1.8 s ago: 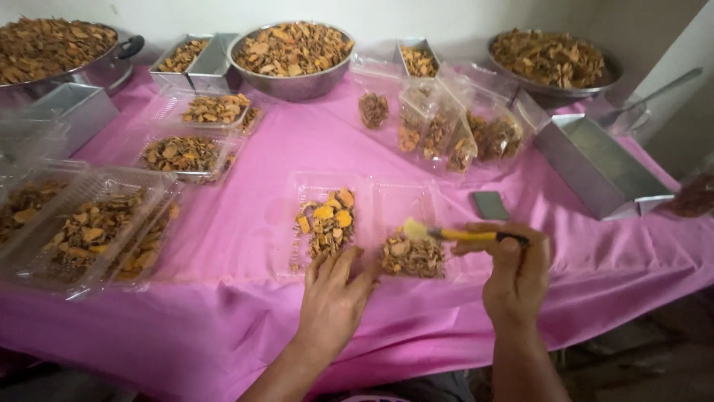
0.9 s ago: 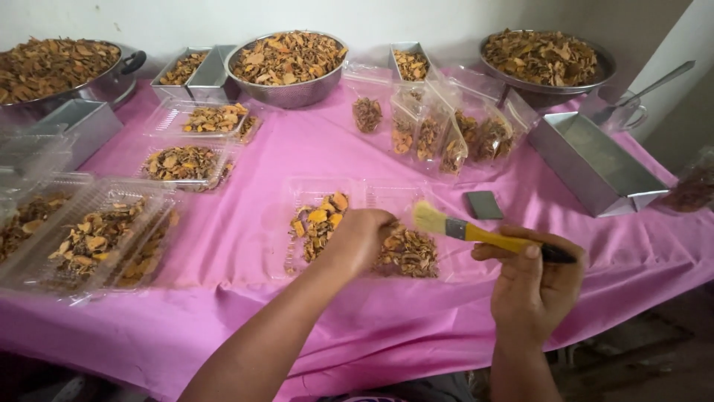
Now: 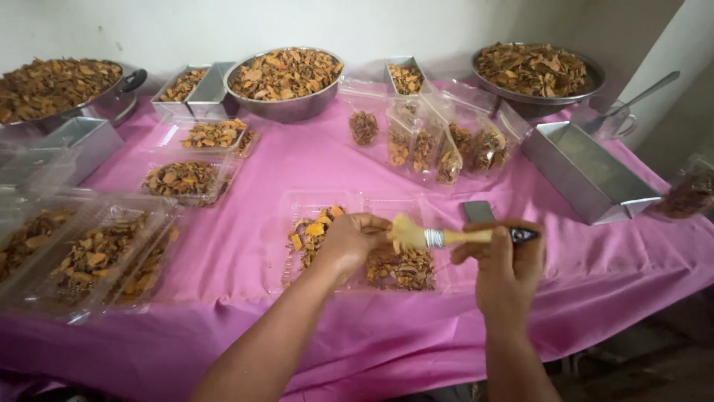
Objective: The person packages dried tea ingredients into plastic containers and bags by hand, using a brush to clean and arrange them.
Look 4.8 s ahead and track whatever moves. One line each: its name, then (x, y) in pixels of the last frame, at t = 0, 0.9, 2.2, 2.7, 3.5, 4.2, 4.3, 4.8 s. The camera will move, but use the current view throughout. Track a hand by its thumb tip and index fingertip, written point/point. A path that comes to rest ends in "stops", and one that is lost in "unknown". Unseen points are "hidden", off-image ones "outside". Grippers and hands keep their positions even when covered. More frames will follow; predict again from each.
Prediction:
yellow-handled paintbrush: (457, 237) (458, 217) (487, 238) (445, 244) (481, 227) (475, 239) (468, 240) (459, 241)
tan dried root slice: (396, 239) (392, 224) (379, 205) hidden hidden hidden hidden hidden
small dried root slice: hidden hidden hidden (386, 214) (382, 187) hidden hidden hidden
left hand: (394, 236)/(395, 229) (393, 226)/(391, 211) (389, 248)/(383, 269) (385, 227)/(386, 216) (386, 188)/(385, 179) (391, 241)/(383, 250) (400, 260)/(397, 260) (396, 259)/(404, 262)
right hand: (497, 228)/(498, 222) (512, 216)/(516, 212) (530, 242)/(533, 240) (485, 247)/(486, 240) (528, 234)/(531, 231) (520, 244)/(523, 240) (508, 243)/(510, 237) (493, 241)/(495, 235)

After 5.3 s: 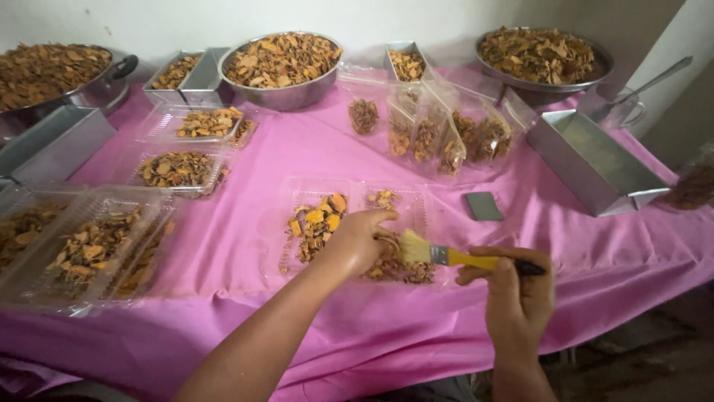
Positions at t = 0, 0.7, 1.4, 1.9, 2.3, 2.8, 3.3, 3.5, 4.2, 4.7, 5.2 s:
yellow-handled paintbrush: (461, 258) (474, 252) (464, 247) (456, 248) (497, 244) (494, 243) (465, 244) (468, 244) (469, 252) (457, 244) (456, 248)
small dried root slice: hidden hidden (387, 230) (386, 237) (382, 181) hidden hidden hidden hidden hidden hidden
orange dried root slice: hidden hidden hidden hidden hidden hidden hidden hidden (382, 239) (386, 234) (390, 224)
left hand: (385, 251)/(399, 215) (360, 251)/(393, 210) (387, 245)/(390, 207) (384, 243)/(389, 217) (384, 183)/(391, 169) (420, 219)/(408, 246) (390, 242)/(401, 255) (393, 250)/(400, 250) (386, 236)/(384, 258) (385, 245)/(392, 227) (386, 231)/(386, 215)
right hand: (501, 261)/(502, 252) (518, 252)/(522, 246) (511, 256)/(509, 249) (499, 249)/(501, 243) (543, 249)/(547, 247) (538, 248)/(541, 245) (496, 247)/(498, 245) (502, 248)/(505, 245) (510, 262)/(516, 255) (499, 256)/(503, 245) (498, 247)/(502, 240)

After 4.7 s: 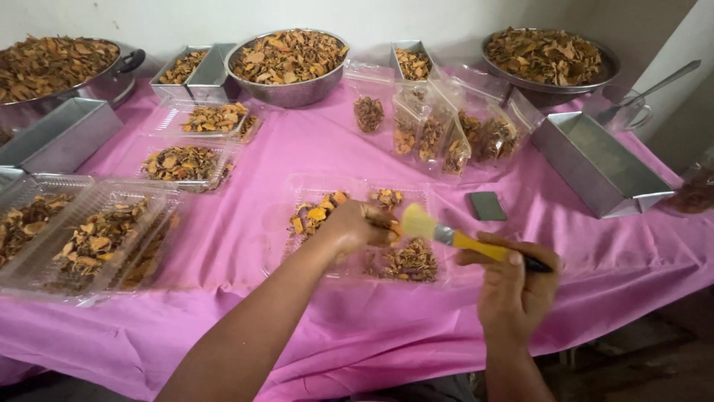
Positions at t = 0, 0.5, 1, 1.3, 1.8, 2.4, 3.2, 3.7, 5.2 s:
yellow-handled paintbrush: (467, 242) (465, 246) (471, 252) (459, 258) (476, 234) (509, 249) (452, 202) (491, 225) (467, 264)
orange dried root slice: (394, 231) (398, 221) (398, 229) (395, 227) (397, 216) (393, 201) hidden hidden hidden
left hand: (393, 242)/(399, 225) (394, 228)/(393, 212) (400, 235)/(403, 222) (392, 238)/(395, 223) (396, 224)/(394, 207) (383, 194)/(382, 200) (386, 244)/(395, 247) (408, 255)/(408, 262) (400, 237)/(402, 220)
right hand: (511, 255)/(515, 244) (508, 246)/(512, 239) (515, 256)/(503, 249) (502, 257)/(501, 252) (520, 239)/(506, 241) (557, 258)/(562, 256) (495, 200)/(500, 194) (543, 230)/(546, 224) (509, 270)/(510, 263)

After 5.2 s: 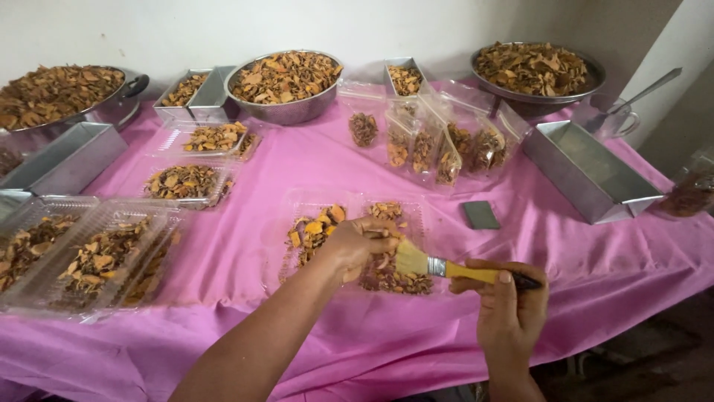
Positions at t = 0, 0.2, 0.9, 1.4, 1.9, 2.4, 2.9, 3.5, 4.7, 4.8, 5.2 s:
yellow-handled paintbrush: (460, 271) (470, 253) (479, 255) (476, 254) (458, 265) (479, 248) (503, 253) (502, 260) (464, 252) stops
orange-brown dried root slice: (398, 237) (401, 237) (404, 246) (400, 232) (394, 230) (392, 232) (381, 192) hidden hidden hidden hidden
left hand: (394, 247)/(397, 230) (395, 245)/(394, 224) (402, 258)/(393, 204) (396, 234)/(386, 213) (391, 231)/(376, 210) (391, 237)/(380, 207) (380, 199)/(378, 170) (394, 191)/(394, 195) (410, 278)/(419, 275) (416, 276)/(424, 274) (402, 272)/(406, 275)
right hand: (501, 276)/(501, 269) (513, 262)/(512, 255) (529, 255)/(525, 252) (523, 269)/(529, 263) (499, 274)/(504, 266) (525, 255)/(517, 255) (549, 261)/(548, 259) (548, 267)/(550, 264) (494, 262)/(494, 254) (490, 261)/(492, 253) (488, 263)/(488, 253)

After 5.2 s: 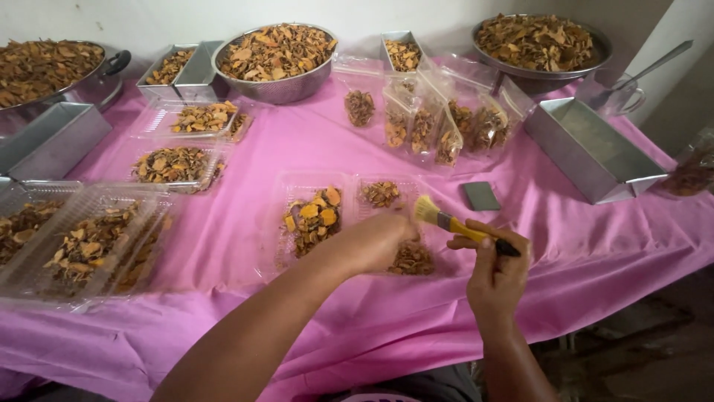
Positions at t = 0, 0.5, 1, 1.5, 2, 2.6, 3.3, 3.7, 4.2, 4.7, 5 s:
yellow-handled paintbrush: (462, 229) (461, 227) (456, 240) (460, 241) (478, 243) (495, 239) (492, 238) (480, 238) (492, 239) (472, 240) (465, 238)
yellow dried root slice: hidden hidden (387, 217) (389, 221) (387, 190) (392, 197) (392, 197) hidden hidden hidden hidden
left hand: (400, 250)/(404, 253) (415, 237)/(413, 258) (391, 228)/(396, 222) (389, 240)/(402, 227) (395, 204)/(393, 189) (384, 186)/(390, 187) (425, 231)/(424, 243) (414, 213)/(418, 207) (392, 184)/(395, 195) (429, 260)/(427, 265) (432, 264)/(436, 267)
right hand: (489, 238)/(489, 228) (487, 236)/(486, 229) (498, 252)/(500, 238) (504, 245)/(502, 236) (523, 246)/(524, 241) (543, 249)/(546, 243) (534, 250)/(540, 244) (525, 252)/(532, 245) (534, 252)/(541, 245) (501, 249)/(501, 242) (493, 251)/(493, 246)

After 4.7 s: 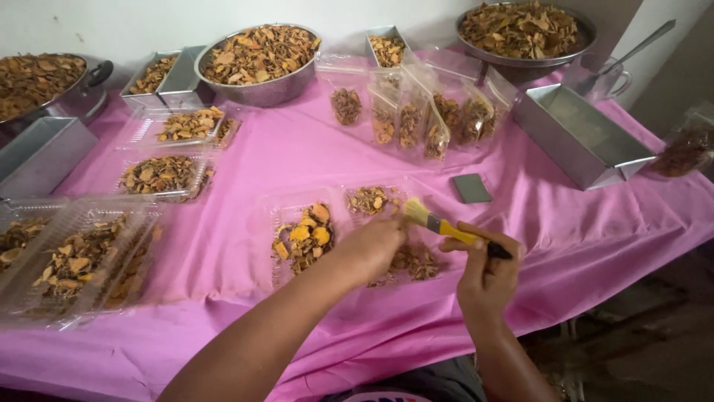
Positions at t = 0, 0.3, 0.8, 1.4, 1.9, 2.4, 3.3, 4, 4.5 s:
yellow-handled paintbrush: (453, 231) (446, 230) (441, 229) (437, 230) (449, 235) (466, 242) (448, 252) (454, 245) (465, 236)
left hand: (413, 253)/(411, 259) (416, 258)/(421, 260) (417, 271)/(418, 273) (413, 261)/(420, 272) (380, 276)/(400, 273) (382, 240)/(377, 260) (379, 233)/(379, 223) (379, 225)/(378, 214) (379, 228)/(381, 219)
right hand: (482, 239)/(481, 232) (474, 242)/(474, 236) (466, 241)/(469, 234) (466, 239)/(468, 232) (477, 248)/(484, 237) (503, 258)/(514, 252) (491, 251)/(490, 245) (500, 252)/(500, 242) (509, 234)/(511, 231)

